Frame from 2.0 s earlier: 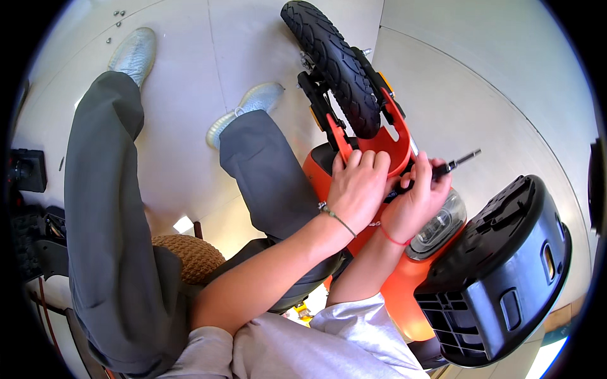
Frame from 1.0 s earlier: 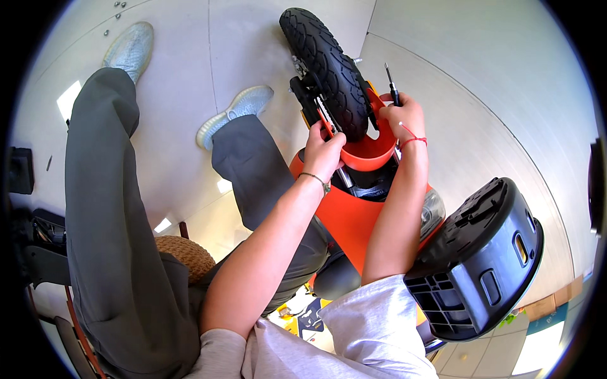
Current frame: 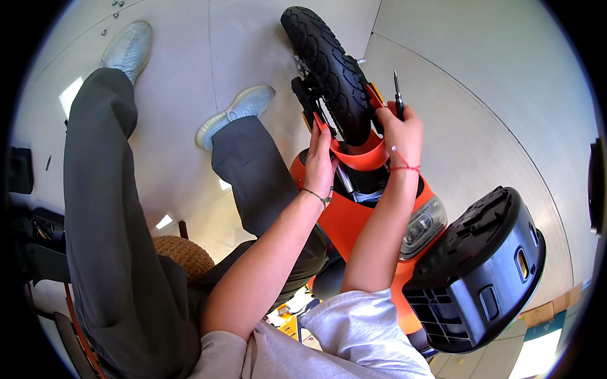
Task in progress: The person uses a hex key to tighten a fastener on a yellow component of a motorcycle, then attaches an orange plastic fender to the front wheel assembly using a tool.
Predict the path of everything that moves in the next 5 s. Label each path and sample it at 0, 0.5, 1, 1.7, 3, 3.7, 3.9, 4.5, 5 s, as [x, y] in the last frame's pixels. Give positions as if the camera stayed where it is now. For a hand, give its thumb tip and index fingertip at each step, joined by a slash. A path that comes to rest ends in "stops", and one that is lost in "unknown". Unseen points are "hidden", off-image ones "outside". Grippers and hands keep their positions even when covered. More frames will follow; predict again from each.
orange plastic front fender: [363, 157] [352, 142] [348, 125] [353, 131] [361, 145] [355, 133] [355, 133] [353, 129] [350, 122]
black L-shaped hex driver: [399, 107] [393, 97] [387, 78] [380, 78] [380, 83] [375, 78] [376, 80] [384, 98] [376, 85]
left hand: [325, 128]/[323, 119] [317, 109]/[326, 109] [313, 109]/[323, 103] [313, 100]/[313, 94] [314, 115]/[325, 105] [342, 134]/[323, 119] [342, 134]/[325, 118] [365, 152]/[326, 123] [370, 145]/[322, 118]
right hand: [383, 108]/[388, 110] [382, 95]/[382, 101] [374, 77]/[376, 85] [376, 83]/[380, 93] [383, 88]/[377, 100] [376, 84]/[376, 100] [377, 88]/[377, 101] [389, 102]/[384, 115] [385, 89]/[380, 103]

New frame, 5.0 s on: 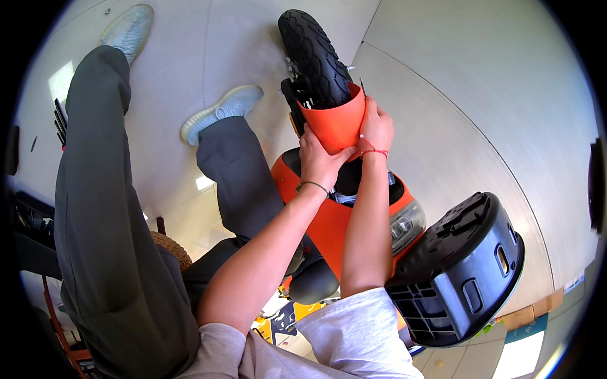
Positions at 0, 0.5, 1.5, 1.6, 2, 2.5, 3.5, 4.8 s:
orange plastic front fender: [336, 125] [338, 133] [344, 135] stops
black L-shaped hex driver: [363, 92] [366, 96] [279, 155] [271, 155] [245, 162] [200, 191] [190, 191] [264, 315]
left hand: [354, 149]/[309, 120] [353, 155]/[310, 125] [265, 139]/[255, 129] [246, 120]/[236, 112] outside outside [106, 14]/[102, 11] unknown
right hand: [372, 96]/[365, 109] [375, 103]/[369, 115] [279, 157]/[275, 145] [272, 157]/[270, 143] [243, 175]/[242, 150] [200, 213]/[196, 176] [190, 214]/[188, 178] [254, 320]/[252, 314]

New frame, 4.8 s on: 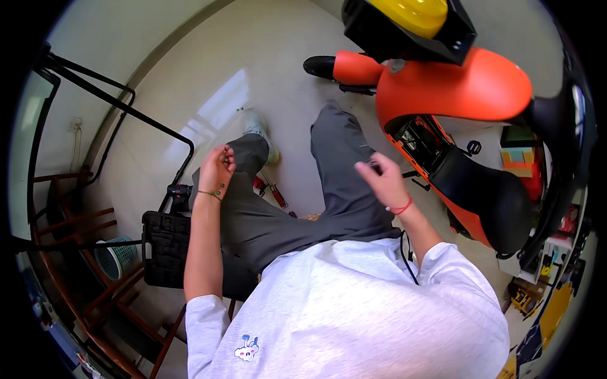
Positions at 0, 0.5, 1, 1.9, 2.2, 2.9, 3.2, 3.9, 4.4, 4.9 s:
orange plastic front fender: [357, 69] [357, 69] [357, 69] [357, 69] [357, 69] [357, 69] [357, 69] [357, 69] [378, 55] [379, 54]
black L-shaped hex driver: [375, 167] [505, 240] [513, 247] [567, 194] [500, 151] [350, 71] [378, 38] [359, 48] [404, 42] [402, 45]
scooter front wheel and steering assembly: [321, 66] [319, 66] [320, 65] [352, 68] [359, 68] stops
left hand: [221, 145]/[226, 146] [249, 147]/[254, 148] [249, 147]/[251, 148] [321, 77]/[320, 80] [348, 66]/[348, 68] [349, 56]/[351, 60] [352, 60]/[355, 62] [331, 66]/[335, 69] [359, 62]/[364, 64] [361, 63]/[365, 69]
right hand: [361, 165]/[368, 172] [529, 226]/[525, 212] [533, 242]/[528, 238] unknown

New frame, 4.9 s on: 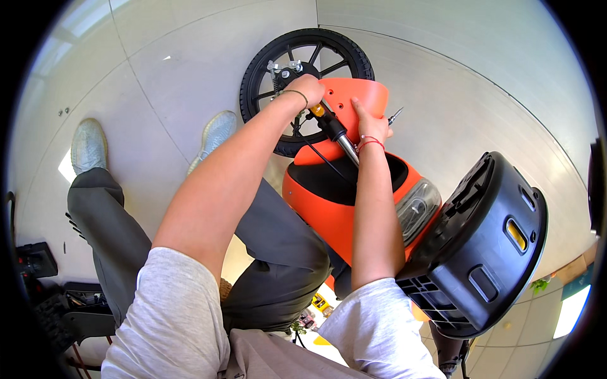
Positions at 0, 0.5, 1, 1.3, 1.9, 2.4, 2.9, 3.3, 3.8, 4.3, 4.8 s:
black L-shaped hex driver: [393, 118] [393, 118] [393, 117] [395, 118] [396, 120] [396, 117] [397, 117] [396, 118] [396, 118] [396, 117] [414, 98]
right hand: [353, 100]/[377, 116] [357, 99]/[379, 116] [361, 94]/[380, 118] [367, 92]/[380, 118] [366, 93]/[382, 119] [368, 93]/[381, 116] [367, 93]/[383, 116] [367, 94]/[383, 116] [368, 94]/[381, 116] [369, 93]/[382, 115] [390, 94]/[406, 86]

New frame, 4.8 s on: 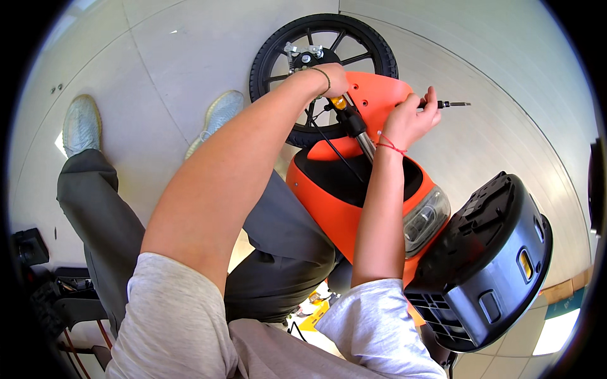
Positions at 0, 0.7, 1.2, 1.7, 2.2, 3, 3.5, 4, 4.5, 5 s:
black L-shaped hex driver: [439, 104] [345, 145] [361, 142] [335, 126] [329, 125] [321, 120] [331, 116] [323, 117] [309, 119] [321, 119]
left hand: [340, 87]/[334, 90] [338, 83]/[333, 90] [337, 81]/[334, 91] [338, 82]/[337, 91] [350, 81]/[341, 82] [356, 82]/[345, 83] [355, 80]/[345, 80] [352, 83]/[344, 87] [346, 71]/[339, 76] [352, 74]/[346, 79]
right hand: [416, 96]/[432, 90] [341, 114]/[333, 117] [357, 117]/[354, 110] [327, 111]/[330, 104] [314, 112]/[328, 104] [304, 112]/[327, 98] [313, 114]/[340, 88] [333, 118]/[330, 92] [313, 115]/[317, 99] [333, 117]/[329, 103]

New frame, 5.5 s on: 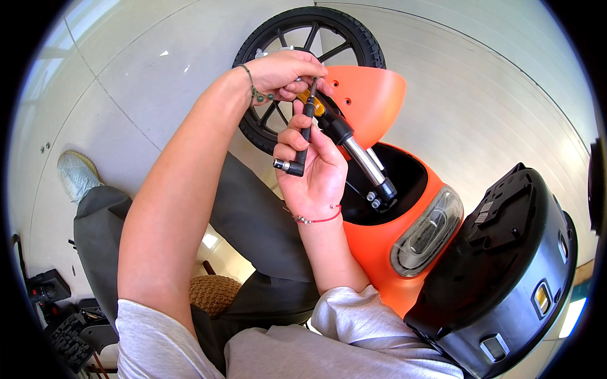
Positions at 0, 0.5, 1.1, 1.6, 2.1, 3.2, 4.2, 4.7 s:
black L-shaped hex driver: [305, 133] [302, 137] [299, 120] [312, 118] [314, 111] [313, 95] [318, 82] [317, 82]
small silver screw: hidden hidden [337, 94] [347, 102] stops
left hand: [326, 70]/[322, 77] [327, 71]/[322, 79] [343, 88]/[332, 91] [347, 97]/[340, 95] [349, 94]/[338, 101] [326, 88]/[288, 91] [340, 63]/[292, 84] [319, 93]/[298, 87]
right hand: [322, 127]/[304, 104] [312, 124]/[303, 110] [311, 116]/[307, 103] [326, 114]/[321, 102] [328, 108]/[321, 99] [331, 95]/[326, 89] [332, 82]/[317, 74] [344, 83]/[328, 79]

